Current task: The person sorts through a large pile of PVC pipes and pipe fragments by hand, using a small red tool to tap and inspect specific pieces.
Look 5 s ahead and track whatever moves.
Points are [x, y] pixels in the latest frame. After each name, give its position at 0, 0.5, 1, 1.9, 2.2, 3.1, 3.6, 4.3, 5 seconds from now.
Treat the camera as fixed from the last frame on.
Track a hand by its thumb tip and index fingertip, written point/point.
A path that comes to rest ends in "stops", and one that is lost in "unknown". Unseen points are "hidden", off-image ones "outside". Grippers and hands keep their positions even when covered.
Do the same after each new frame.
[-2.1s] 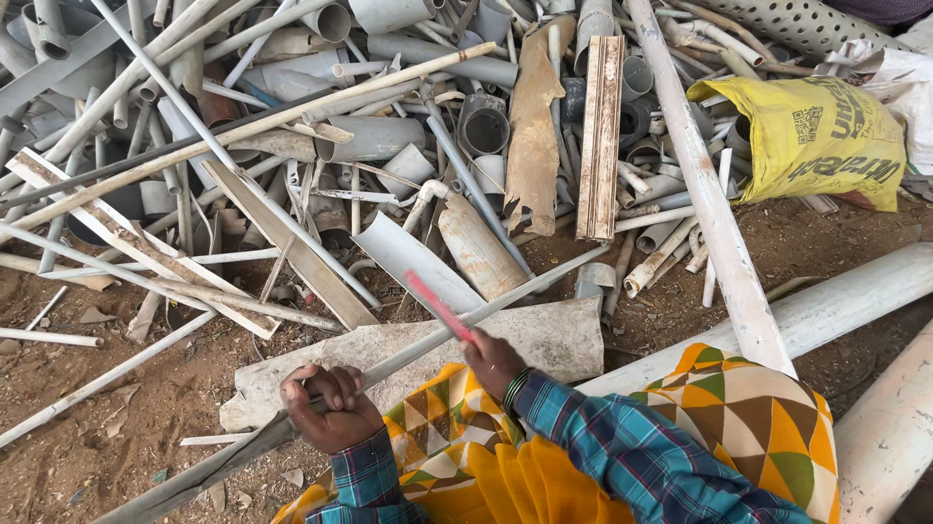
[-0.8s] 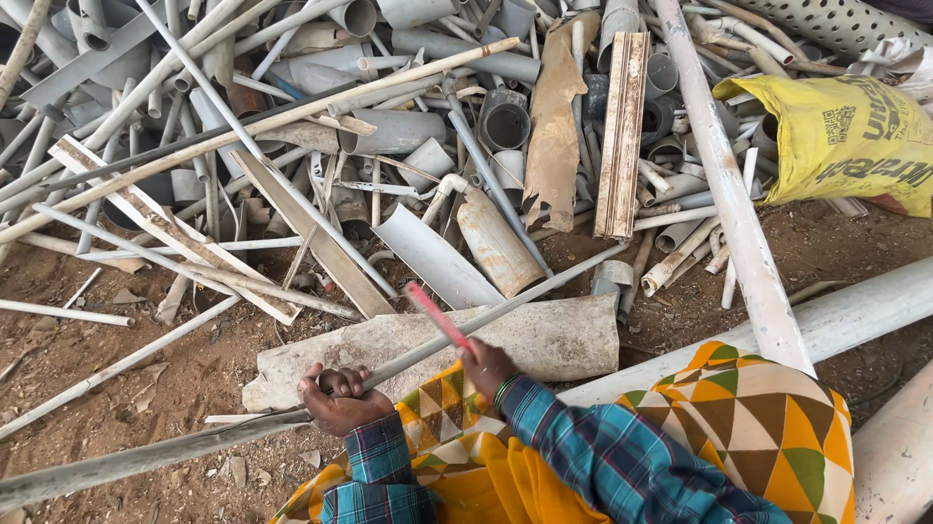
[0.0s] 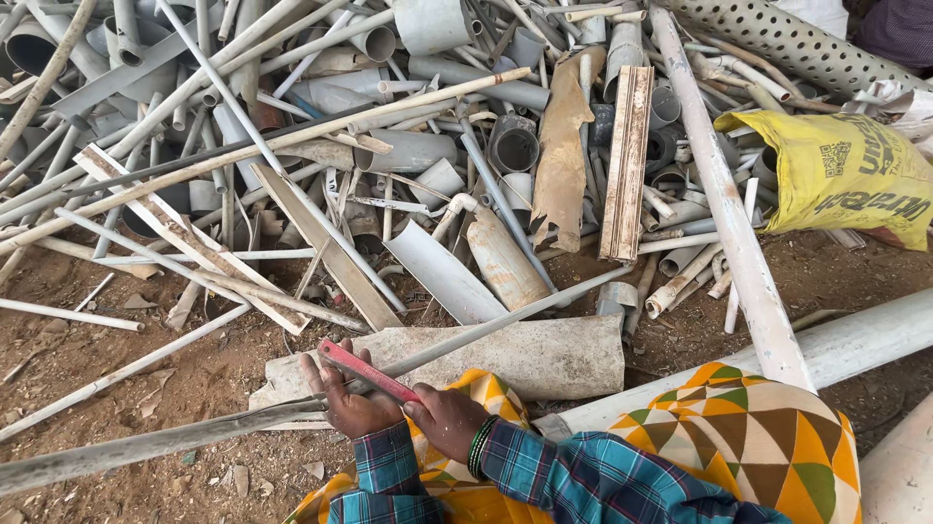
long flattened grey PVC pipe: [335, 394] [324, 396] [328, 394] [318, 387] stops
flat red hand tool: [376, 378] [417, 335] [401, 355] [398, 343] [369, 359] [368, 362] [368, 364] [450, 335] [374, 368]
left hand: [323, 373]/[301, 355] [330, 368]/[305, 350] [328, 366]/[302, 349] [324, 364]/[317, 343] [319, 365]/[332, 332] [321, 367]/[336, 333] [325, 361]/[334, 331] [323, 360]/[333, 336] [324, 359]/[341, 338]
right hand: [414, 398]/[420, 395] [438, 362]/[443, 363] [424, 380]/[431, 379] [425, 379]/[434, 374] [407, 389]/[419, 386] [407, 391]/[418, 388] [410, 404]/[419, 393] [460, 371]/[464, 369] [416, 402]/[422, 400]

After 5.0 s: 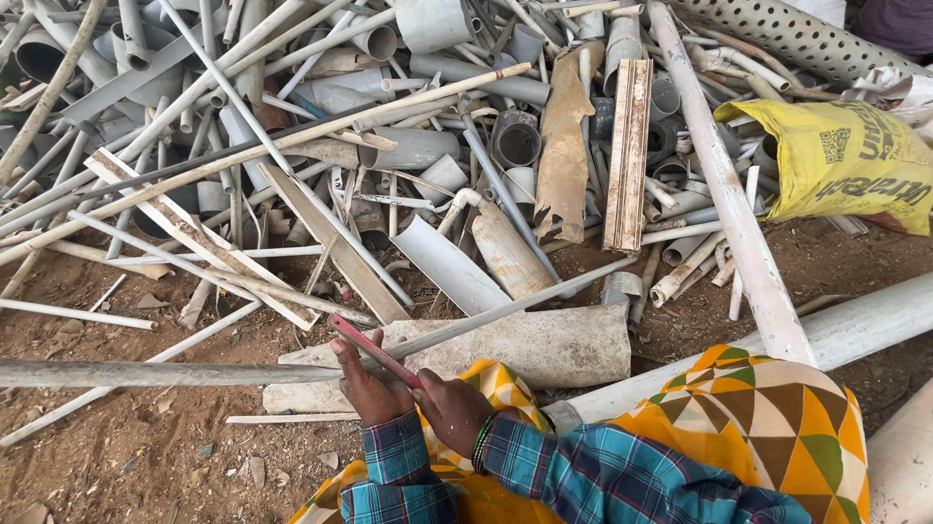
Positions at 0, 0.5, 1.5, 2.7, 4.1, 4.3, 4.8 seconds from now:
flat red hand tool: [380, 357] [387, 358] [404, 344] [437, 330] [402, 326] [428, 313] [425, 308]
left hand: [331, 347]/[348, 328] [334, 349]/[348, 325] [388, 341]/[353, 316] [344, 346]/[356, 329] stops
right hand: [422, 389]/[428, 387] [428, 386]/[434, 384] [438, 380]/[441, 377] [459, 365]/[462, 363] [424, 358]/[428, 365] [445, 345]/[443, 348] [438, 339]/[439, 348]

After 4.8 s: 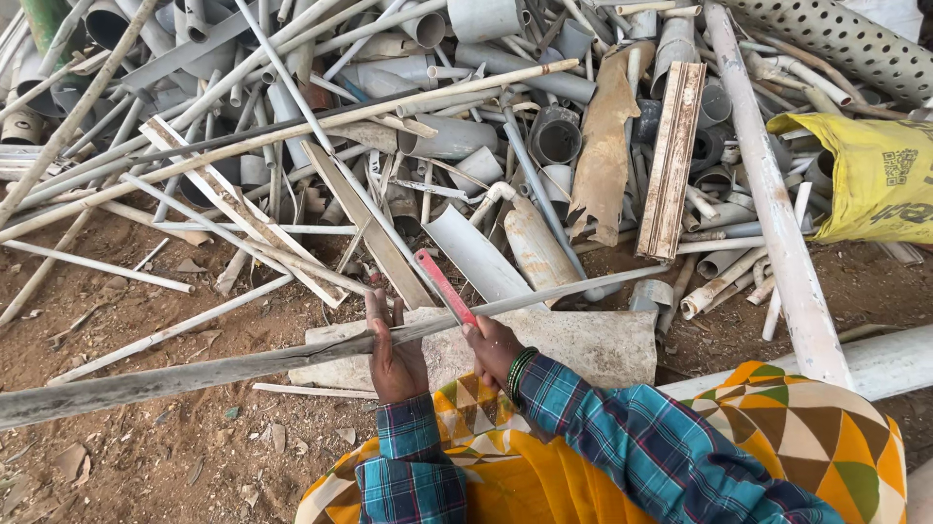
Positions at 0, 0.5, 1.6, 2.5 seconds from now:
flat red hand tool: [452, 295] [423, 312] [425, 311] [559, 302]
left hand: [373, 323]/[369, 291] [373, 322]/[365, 291] [359, 328]/[345, 302] [352, 329]/[350, 304]
right hand: [463, 327]/[462, 337] [441, 347]/[439, 351] [453, 342]/[452, 343] [549, 322]/[544, 327]

